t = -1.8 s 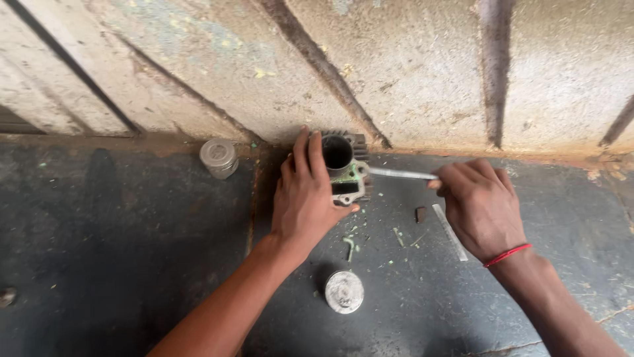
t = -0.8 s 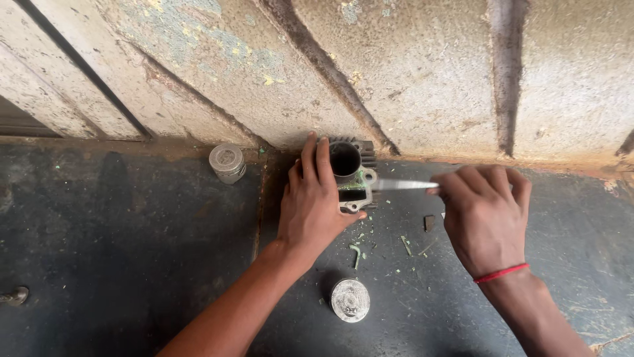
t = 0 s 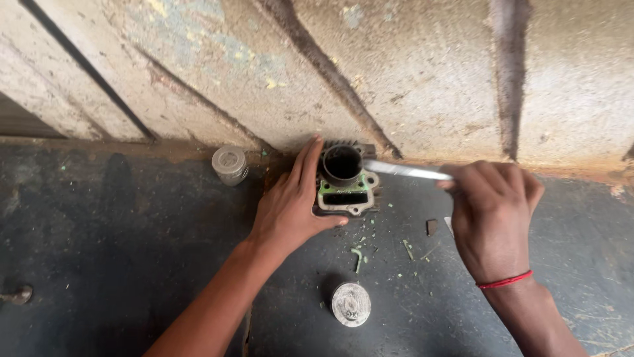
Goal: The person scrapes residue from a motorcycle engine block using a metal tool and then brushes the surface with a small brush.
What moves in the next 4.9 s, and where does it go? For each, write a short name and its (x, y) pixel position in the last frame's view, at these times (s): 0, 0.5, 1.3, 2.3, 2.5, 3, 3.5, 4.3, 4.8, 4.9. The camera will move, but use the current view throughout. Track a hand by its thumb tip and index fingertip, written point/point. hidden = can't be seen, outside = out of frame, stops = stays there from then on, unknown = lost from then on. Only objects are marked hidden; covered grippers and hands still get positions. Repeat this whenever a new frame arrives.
flat metal scraper: (422, 174) (412, 181) (420, 190) (413, 210) (401, 225) (421, 214) (437, 177) (439, 179) (442, 178) (418, 220)
left hand: (344, 221)/(319, 137) (347, 221)/(314, 144) (355, 229)/(305, 162) stops
right hand: (450, 180)/(444, 182) (414, 197)/(405, 217) (428, 230)/(431, 232) (417, 241)/(430, 255) (414, 250)/(424, 253) (423, 241)/(438, 256) (446, 228)/(454, 244) (441, 224)/(446, 241) (452, 219)/(458, 243) (425, 240)/(436, 252)

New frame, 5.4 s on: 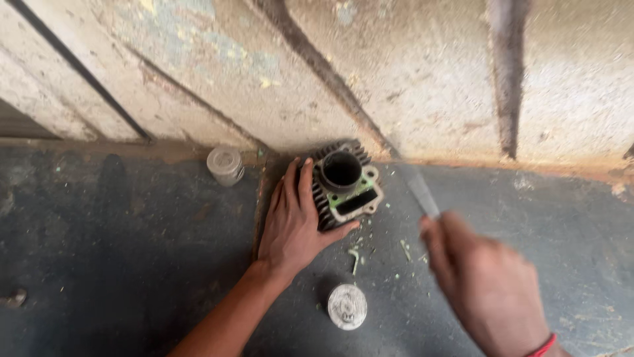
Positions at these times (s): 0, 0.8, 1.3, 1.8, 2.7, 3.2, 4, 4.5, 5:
flat metal scraper: (422, 193) (400, 224) (428, 208) (436, 200) (434, 198) (401, 211) (439, 183) (396, 221) (433, 188)
right hand: (424, 234)/(441, 246) (414, 250)/(431, 261) (441, 246)/(453, 257) (443, 236)/(437, 232) (421, 234)/(414, 245) (403, 242)/(395, 253) (427, 224)/(413, 229) (397, 245)/(398, 257) (427, 232)/(420, 240)

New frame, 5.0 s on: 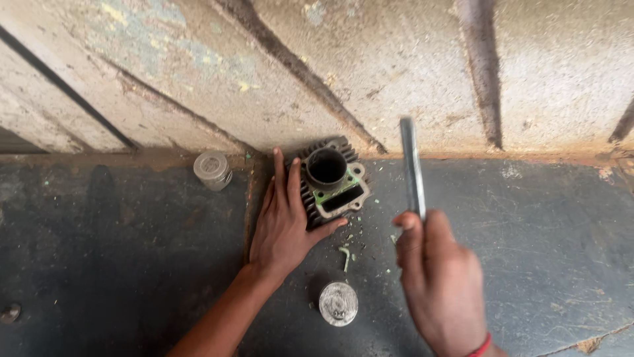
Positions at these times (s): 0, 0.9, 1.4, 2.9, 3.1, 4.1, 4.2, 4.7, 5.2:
flat metal scraper: (415, 182) (415, 179) (380, 219) (395, 183) (366, 215) (358, 129) (353, 119) (363, 123) (351, 127)
finned engine cylinder block: (331, 180) (331, 177) (331, 178) (320, 175) stops
left hand: (344, 226)/(290, 158) (342, 222)/(289, 158) (344, 221)/(290, 158) (333, 220)/(283, 156) (334, 217)/(286, 153) (338, 218)/(298, 155) (337, 217)/(306, 157) stops
right hand: (411, 227)/(405, 234) (419, 227)/(412, 238) (380, 241)/(394, 260) (397, 221)/(406, 244) (374, 237)/(391, 257) (341, 159)/(345, 152) stops

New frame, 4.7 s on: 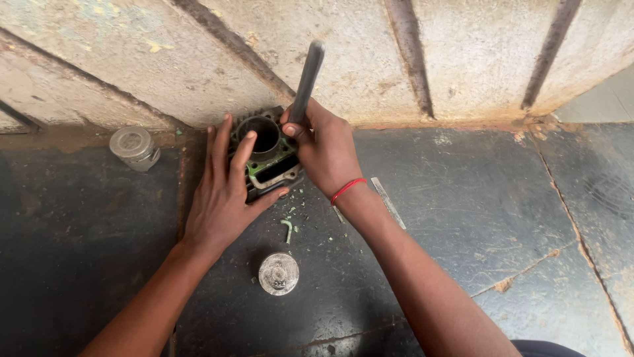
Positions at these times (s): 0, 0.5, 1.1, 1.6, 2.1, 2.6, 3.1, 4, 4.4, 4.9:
flat metal scraper: (303, 93) (290, 96) (299, 97) (315, 101) (313, 105) (313, 108) (306, 114) (316, 132) stops
right hand: (286, 128)/(287, 122) (286, 128)/(288, 118) (289, 132)/(293, 128) (299, 137)/(302, 136) (299, 139)/(302, 141) (300, 140)/(300, 137) (305, 145)/(304, 141) (316, 151)/(307, 143) stops

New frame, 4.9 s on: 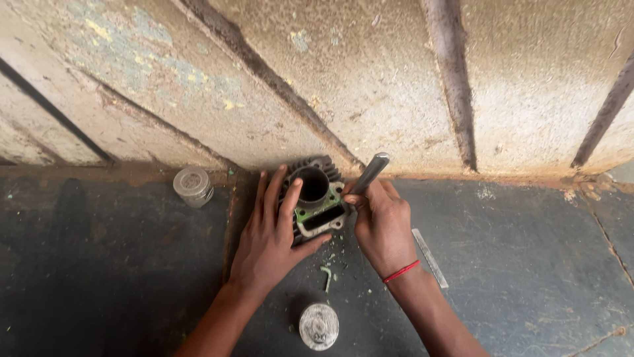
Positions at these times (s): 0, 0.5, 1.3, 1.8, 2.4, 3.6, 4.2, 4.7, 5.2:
flat metal scraper: (364, 180) (366, 181) (360, 173) (361, 171) (365, 172) (357, 160) (351, 149) stops
right hand: (360, 199)/(350, 190) (356, 197)/(350, 189) (356, 191)/(348, 184) (355, 190)/(349, 183) (356, 190)/(352, 184) (343, 179)/(342, 173) (339, 177)/(337, 169) stops

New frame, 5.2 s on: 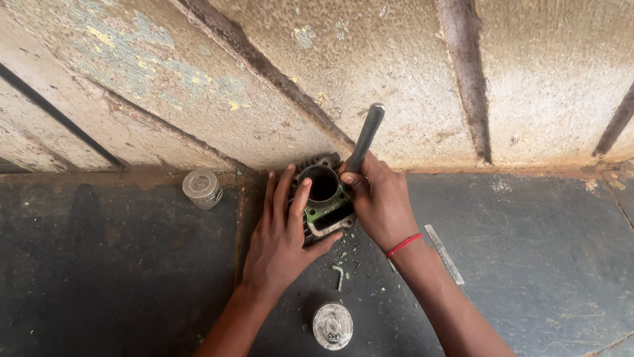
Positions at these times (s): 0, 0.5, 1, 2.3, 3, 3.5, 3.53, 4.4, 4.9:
flat metal scraper: (361, 148) (360, 148) (359, 146) (393, 149) (391, 148) (401, 151) (398, 150) (391, 154) (393, 147)
right hand: (349, 177)/(348, 170) (349, 174)/(347, 167) (348, 173)/(348, 168) (354, 170)/(366, 163) (350, 173)/(354, 170) (357, 171)/(365, 167) (356, 172)/(364, 168) (348, 168)/(354, 167) (352, 169)/(358, 161)

